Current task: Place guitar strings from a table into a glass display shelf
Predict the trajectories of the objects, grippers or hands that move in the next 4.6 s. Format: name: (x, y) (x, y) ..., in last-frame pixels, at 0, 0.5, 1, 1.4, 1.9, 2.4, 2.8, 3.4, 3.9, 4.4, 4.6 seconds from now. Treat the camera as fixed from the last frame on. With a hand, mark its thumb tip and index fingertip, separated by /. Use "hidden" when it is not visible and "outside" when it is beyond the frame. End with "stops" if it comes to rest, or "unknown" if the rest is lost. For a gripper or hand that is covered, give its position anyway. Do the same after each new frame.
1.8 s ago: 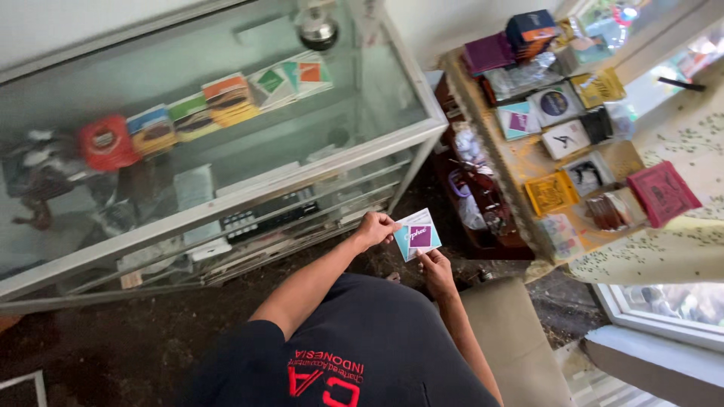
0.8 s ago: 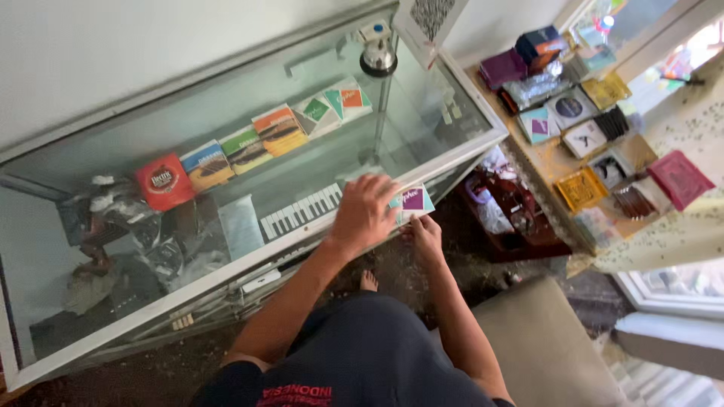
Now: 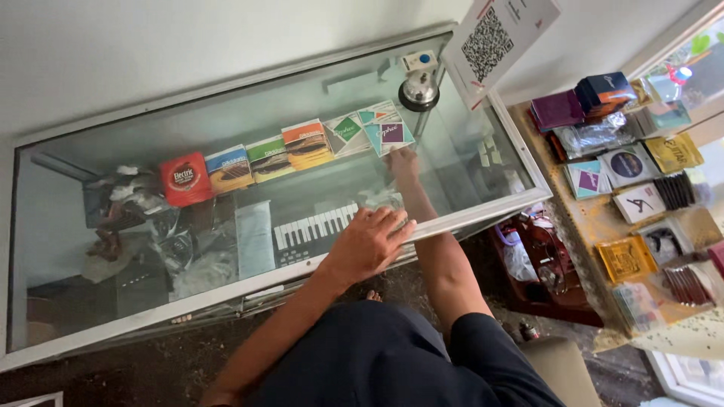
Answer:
teal and purple Orphee string packet: (389, 133) (382, 126) (380, 120) stops
left hand: (400, 247)/(408, 225) (398, 250)/(409, 223) (396, 249)/(408, 223) (397, 249)/(405, 226) (420, 284)/(429, 268) (438, 336)/(439, 330) (500, 299)/(504, 292) (556, 239)/(557, 227) (577, 198)/(575, 186) (574, 186)/(576, 173) (574, 188)/(577, 177)
right hand: (392, 149)/(388, 155) (385, 140)/(383, 147) (382, 136)/(380, 143) (386, 158)/(384, 164) (400, 265)/(398, 262) (437, 307)/(434, 307) (498, 293)/(494, 292) (554, 274)/(548, 273) (574, 220)/(570, 222) (574, 196)/(578, 200) (572, 194)/(574, 197)

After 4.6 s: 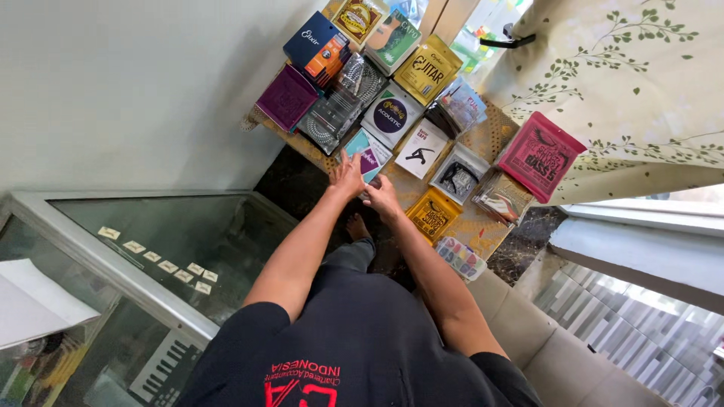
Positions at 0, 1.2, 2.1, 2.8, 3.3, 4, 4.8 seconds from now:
teal and purple Orphee string packet: (366, 156) (374, 280) (302, 359) (243, 391) (173, 330) (113, 256) (93, 274)
left hand: (360, 177)/(359, 159) (369, 297)/(366, 304) (301, 377)/(303, 389) outside outside outside outside
right hand: (363, 183)/(372, 174) (386, 286)/(390, 283) (313, 373)/(317, 365) outside/(258, 406) (187, 348)/(189, 344) (126, 274)/(130, 268) (110, 291)/(113, 299)

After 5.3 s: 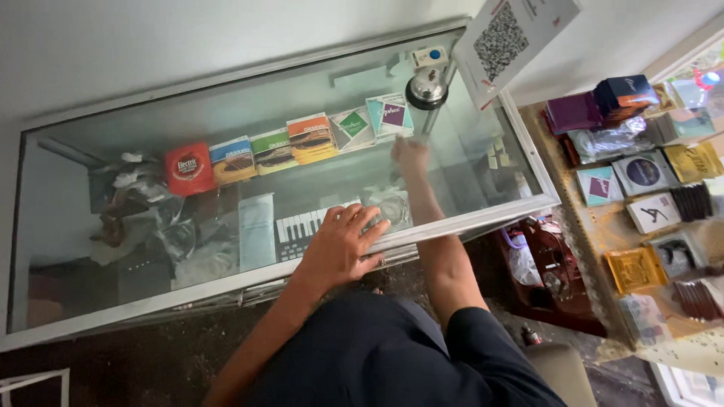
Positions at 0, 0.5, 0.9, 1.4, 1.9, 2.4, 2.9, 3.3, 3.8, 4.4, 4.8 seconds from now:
teal and purple Orphee string packet: (598, 185) (598, 185) (598, 185) (598, 185) (598, 185) (598, 185) (598, 185) (599, 192) (606, 194) (578, 235) (537, 291)
left hand: (382, 255)/(385, 225) (383, 253)/(386, 225) (385, 263)/(391, 235) (409, 269)/(410, 249) (569, 319)/(578, 302) (590, 248)/(588, 232) (592, 204)/(593, 187) (579, 202)/(585, 187) (587, 201)/(583, 191) (552, 228)/(539, 233) (511, 275)/(507, 276)
right hand: (398, 139)/(398, 145) (405, 247)/(401, 250) (436, 347)/(435, 347) (442, 356)/(439, 358) (519, 332)/(514, 332) (552, 281)/(546, 281) (578, 231)/(578, 230) (571, 216)/(575, 215) (584, 215)/(587, 218) (588, 252)/(582, 249) (547, 310)/(541, 309)

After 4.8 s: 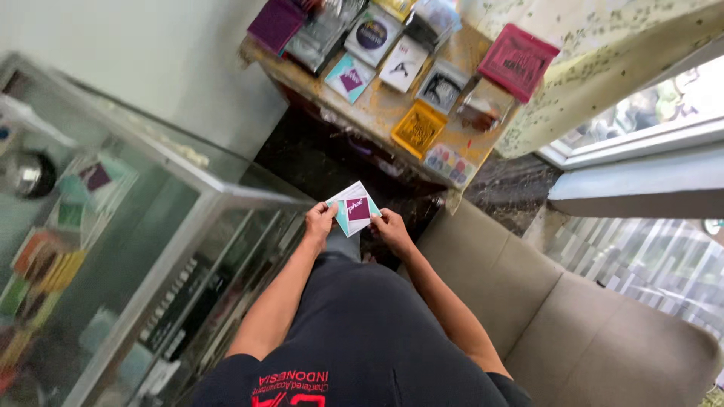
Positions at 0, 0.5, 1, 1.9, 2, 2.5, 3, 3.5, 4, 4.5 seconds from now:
teal and purple Orphee string packet: (354, 208) (346, 242) (299, 270) (226, 323) (221, 323) (211, 323) (218, 326) (217, 287) (188, 282) (162, 223)
left hand: (339, 204)/(338, 207) (337, 242)/(335, 240) (301, 284)/(298, 278) (232, 349)/(228, 339) (228, 349)/(223, 340) (216, 356)/(218, 366) (212, 381)/(216, 385) (138, 392)/(143, 386) (177, 311)/(186, 311) (167, 284)/(179, 282)
right hand: (372, 216)/(370, 217) (361, 253)/(360, 257) (312, 283)/(315, 282) (237, 341)/(242, 341) (235, 338)/(240, 338) (227, 334)/(230, 333) (243, 327)/(245, 327) (233, 302)/(236, 305) (197, 290)/(203, 283) (176, 239)/(183, 228)

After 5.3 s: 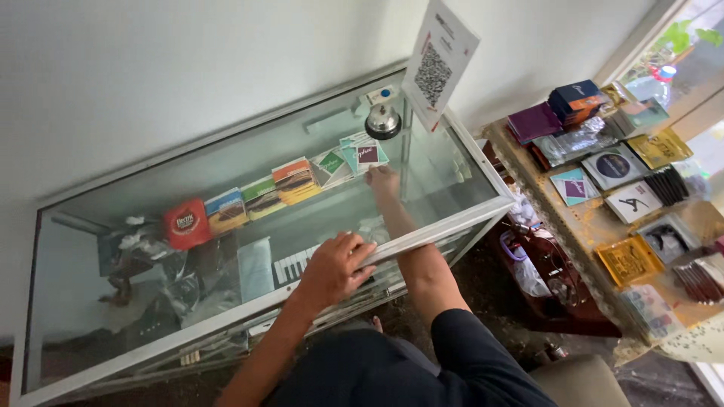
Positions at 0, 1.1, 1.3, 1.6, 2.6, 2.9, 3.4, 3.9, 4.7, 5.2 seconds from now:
teal and purple Orphee string packet: (574, 187) (574, 187) (574, 187) (574, 187) (574, 187) (574, 187) (574, 187) (568, 188) (555, 207) (562, 276)
left hand: (371, 267)/(373, 249) (372, 265)/(372, 248) (372, 263)/(371, 248) (374, 265)/(372, 249) (521, 273)/(529, 262) (547, 244)/(550, 230) (557, 207)/(556, 195) (555, 200)/(553, 189) (543, 198)/(527, 201) (542, 256)/(536, 257)
right hand: (371, 168)/(369, 170) (365, 161)/(367, 165) (370, 163)/(378, 164) (380, 190)/(381, 186) (519, 273)/(518, 273) (539, 256)/(539, 255) (554, 224)/(556, 226) (556, 211)/(560, 218) (561, 223)/(559, 223) (580, 290)/(576, 292)

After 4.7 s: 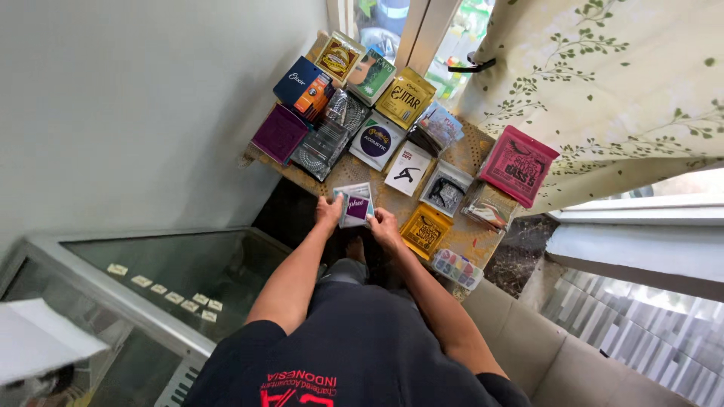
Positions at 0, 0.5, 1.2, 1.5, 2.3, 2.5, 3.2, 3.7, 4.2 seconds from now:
teal and purple Orphee string packet: (354, 205) (389, 281) (358, 390) outside outside outside outside outside outside
left hand: (342, 194)/(334, 199) (369, 254)/(367, 254) (335, 361)/(335, 357) (294, 386)/(292, 374) outside outside outside stops
right hand: (367, 217)/(366, 215) (404, 285)/(404, 285) (370, 380)/(373, 376) (330, 403)/(331, 403) (213, 401)/(217, 403) (188, 377)/(193, 381) (116, 337)/(120, 344) (93, 364)/(93, 377) (100, 355)/(106, 369)

